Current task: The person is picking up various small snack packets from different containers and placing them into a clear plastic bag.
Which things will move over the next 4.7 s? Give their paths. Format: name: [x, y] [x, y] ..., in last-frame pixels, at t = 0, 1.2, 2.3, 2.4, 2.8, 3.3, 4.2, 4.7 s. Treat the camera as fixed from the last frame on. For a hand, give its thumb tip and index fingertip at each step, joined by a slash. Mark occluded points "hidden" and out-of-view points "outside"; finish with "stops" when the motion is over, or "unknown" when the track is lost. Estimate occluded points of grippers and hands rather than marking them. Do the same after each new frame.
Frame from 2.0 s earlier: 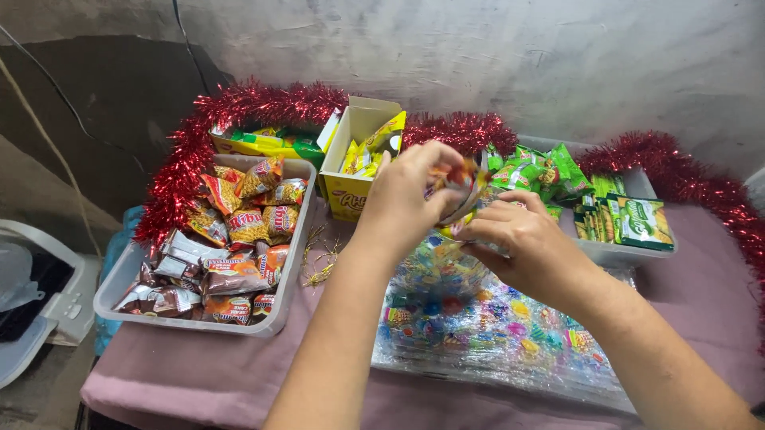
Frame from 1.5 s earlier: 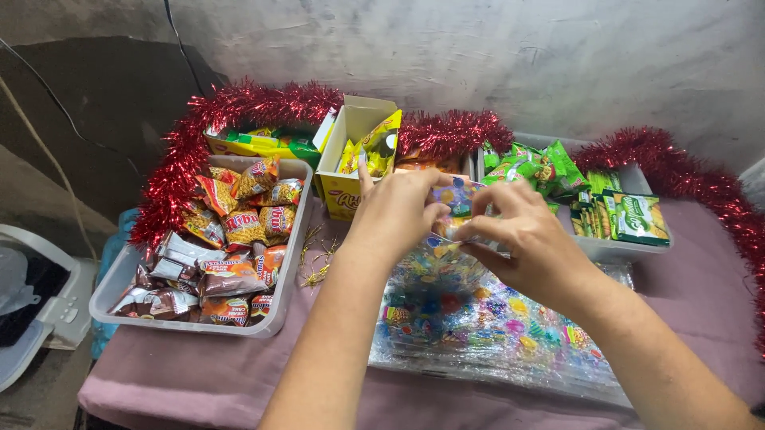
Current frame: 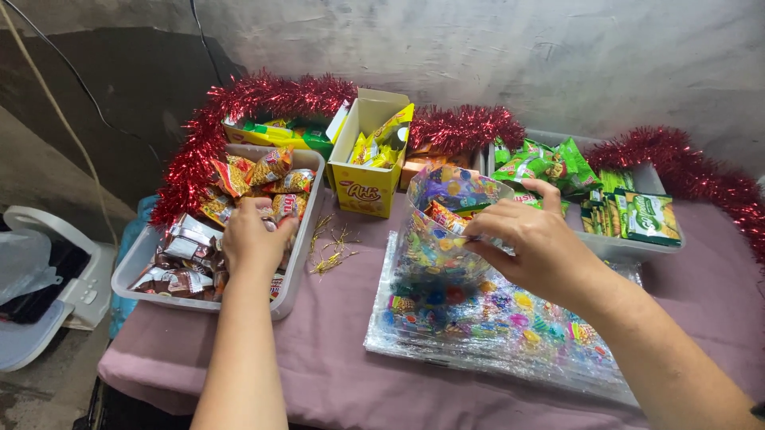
clear plastic bag with balloon print: [447, 239] [457, 252] [459, 227] [466, 222] [512, 240] [532, 245] [523, 241] [519, 246]
brown and silver cake packet: hidden [478, 203] [464, 214] [470, 209] [522, 208] [550, 215] [522, 236] hidden
left hand: [292, 223]/[266, 204] [473, 215]/[459, 199] [468, 251]/[436, 190] [474, 241]/[442, 178] [522, 243]/[495, 182] [531, 250]/[511, 191] [514, 260]/[494, 217] [499, 234]/[470, 219]
right hand: [473, 246]/[468, 241] [472, 254]/[474, 250] [464, 236]/[471, 239] [472, 223]/[480, 232] [522, 218]/[528, 234] [546, 237]/[546, 247] [518, 279]/[527, 271] [564, 247]/[568, 234]

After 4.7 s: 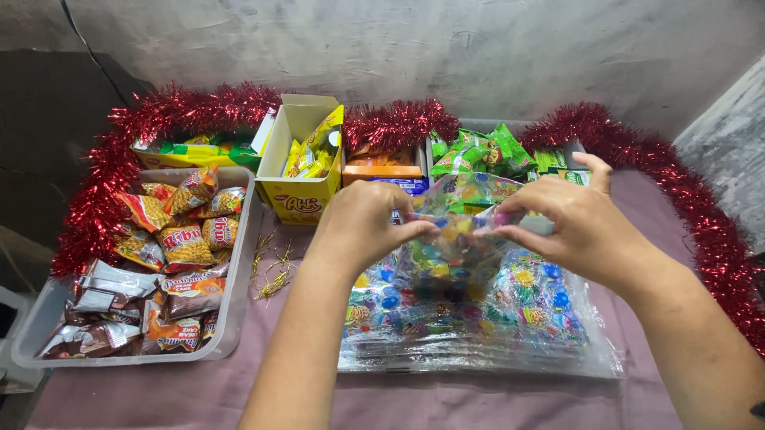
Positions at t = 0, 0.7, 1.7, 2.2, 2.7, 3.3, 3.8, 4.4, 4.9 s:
clear plastic bag with balloon print: [459, 242] [457, 249] [474, 249] [486, 258] [499, 253] [492, 260] [487, 255] [479, 249] [489, 235]
brown and silver cake packet: hidden hidden hidden hidden [511, 235] [505, 242] [499, 230] [489, 226] [501, 226]
left hand: [438, 233]/[408, 221] [415, 225]/[406, 219] [432, 201]/[405, 179] [489, 249]/[471, 226] [489, 220]/[486, 205] [487, 208]/[473, 210] [478, 199]/[464, 201] [453, 209]/[449, 213] [481, 224]/[472, 205]
right hand: [500, 237]/[503, 223] [514, 225]/[510, 213] [542, 211]/[537, 202] [537, 205]/[524, 208] [526, 213]/[533, 196] [511, 220]/[513, 205] [516, 196]/[510, 198] [555, 192]/[503, 201] [517, 237]/[495, 233]

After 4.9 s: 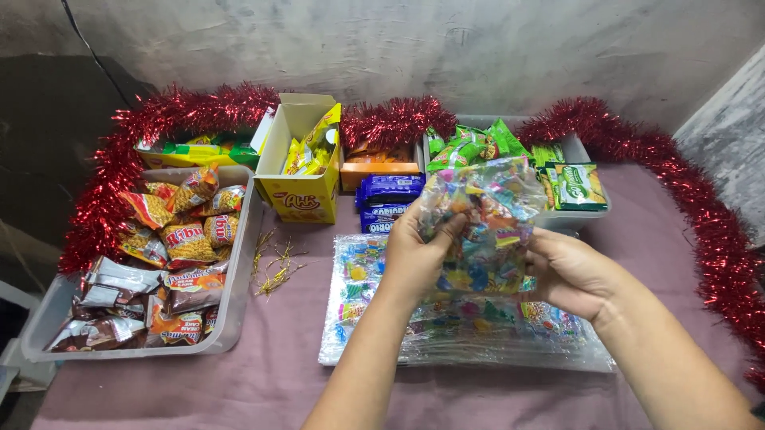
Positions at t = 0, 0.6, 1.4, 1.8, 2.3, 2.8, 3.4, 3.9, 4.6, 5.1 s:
clear plastic bag with balloon print: [480, 229] [482, 230] [494, 251] [464, 242] [481, 246] [487, 276] [472, 268] [472, 265] [469, 258] [462, 248]
orange and yellow snack packet: hidden hidden hidden hidden hidden [469, 280] [453, 272] [458, 269] [459, 259] hidden
brown and silver cake packet: [493, 220] [489, 238] hidden hidden hidden [512, 283] [484, 276] [488, 270] [489, 258] [482, 248]
left hand: [472, 218]/[463, 199] [429, 184]/[451, 210] [464, 272]/[462, 257] [447, 233]/[437, 212] [427, 191]/[438, 220] [462, 248]/[449, 252] [431, 239]/[438, 240] [436, 247]/[434, 250] [435, 261]/[425, 249] [425, 246]/[418, 238]
right hand: [508, 231]/[488, 228] [512, 237]/[507, 224] [520, 218]/[499, 225] [504, 231]/[496, 229] [505, 235]/[509, 207] [500, 240]/[501, 205] [498, 251]/[498, 242] [510, 264]/[510, 263] [490, 250]/[487, 253] [500, 215]/[493, 244]

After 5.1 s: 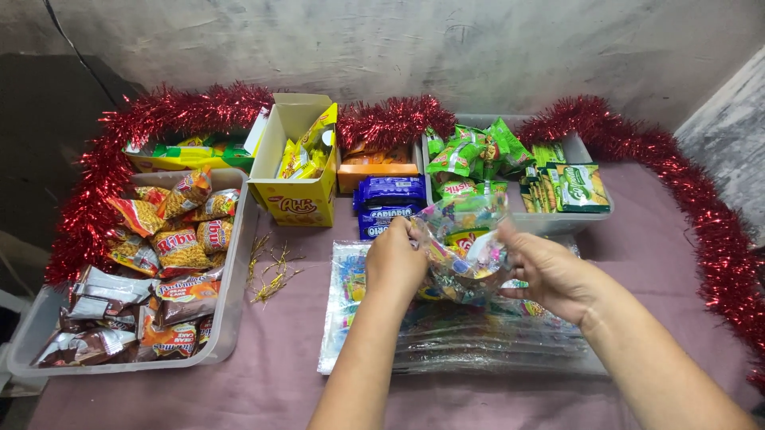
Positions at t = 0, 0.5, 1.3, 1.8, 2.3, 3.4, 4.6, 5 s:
clear plastic bag with balloon print: [464, 253] [466, 255] [472, 261] [469, 264] [462, 264] [451, 232] [421, 301] [422, 298]
brown and silver cake packet: [484, 253] hidden hidden hidden hidden hidden [453, 275] [453, 271]
left hand: [426, 251]/[418, 243] [427, 215]/[423, 236] [447, 252]/[432, 252] [445, 257]/[434, 258] [428, 247]/[426, 254] [479, 249]/[427, 197] [441, 296]/[420, 242] [437, 297]/[415, 233]
right hand: [503, 221]/[495, 249] [487, 244]/[504, 246] [501, 203]/[501, 233] [481, 241]/[509, 252] [492, 242]/[516, 256] [518, 211]/[522, 174] [497, 218]/[480, 189] [474, 205]/[466, 214]

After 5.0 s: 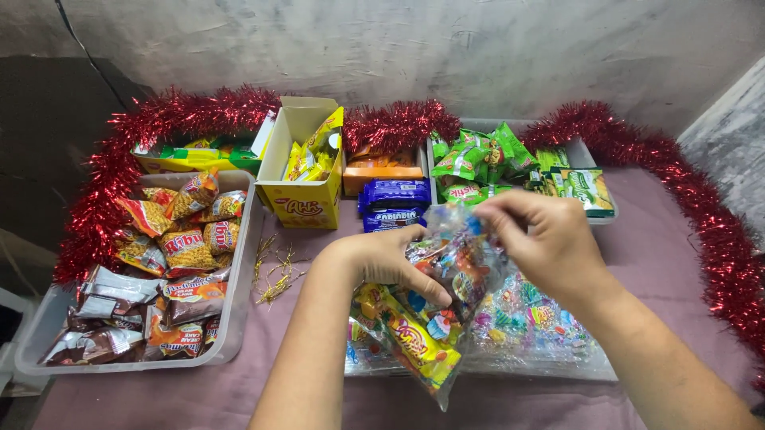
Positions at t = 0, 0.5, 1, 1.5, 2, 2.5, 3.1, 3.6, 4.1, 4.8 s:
clear plastic bag with balloon print: [430, 301] [429, 302] [436, 297] [442, 296] [422, 272] [409, 265] [419, 283] [423, 286] [439, 306] [424, 299]
brown and silver cake packet: [461, 275] [453, 287] [450, 287] [459, 292] [428, 266] [420, 254] [419, 283] [424, 281] [442, 318] [421, 307]
left hand: [447, 301]/[422, 236] [438, 315]/[426, 249] [427, 313]/[414, 238] [420, 308]/[425, 248] [413, 287]/[392, 220] [407, 288]/[401, 251] [392, 313]/[408, 282] [401, 313]/[390, 255] [414, 340]/[410, 257] [395, 329]/[389, 249]
right hand: [483, 210]/[475, 218] [484, 220]/[460, 206] [530, 193]/[517, 202] [485, 232]/[482, 239] [499, 242]/[489, 244] [502, 210]/[496, 178] [534, 187]/[524, 185] [548, 170]/[548, 185] [532, 274]/[489, 234] [515, 243]/[510, 232]

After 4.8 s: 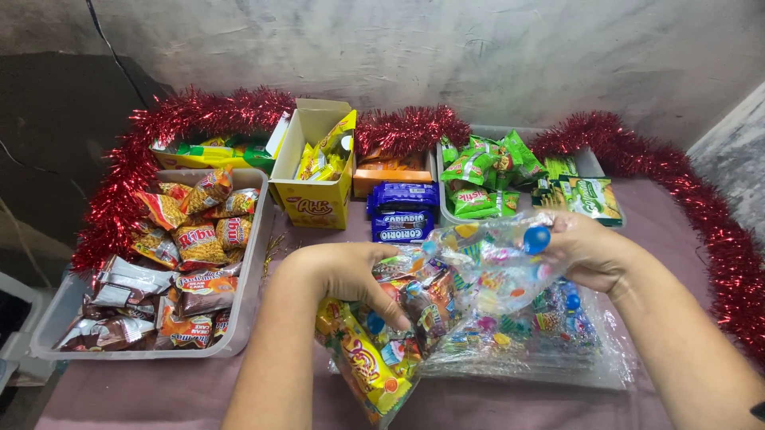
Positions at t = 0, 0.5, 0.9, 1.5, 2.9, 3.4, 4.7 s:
clear plastic bag with balloon print: [430, 301] [421, 289] [423, 291] [440, 308] [439, 308] [439, 302] [462, 217]
brown and silver cake packet: [428, 308] [415, 298] [419, 301] [435, 316] [433, 316] [433, 309] [463, 235]
left hand: [403, 327]/[398, 250] [389, 320]/[384, 245] [392, 324]/[387, 247] [400, 328]/[409, 263] [405, 334]/[399, 254] [405, 332]/[399, 252] [495, 250]/[463, 224]
right hand: [522, 249]/[518, 238] [522, 259]/[516, 235] [526, 245]/[530, 238] [511, 205]/[514, 193] [522, 204]/[548, 195] [517, 207]/[520, 184] [478, 210]/[456, 223]

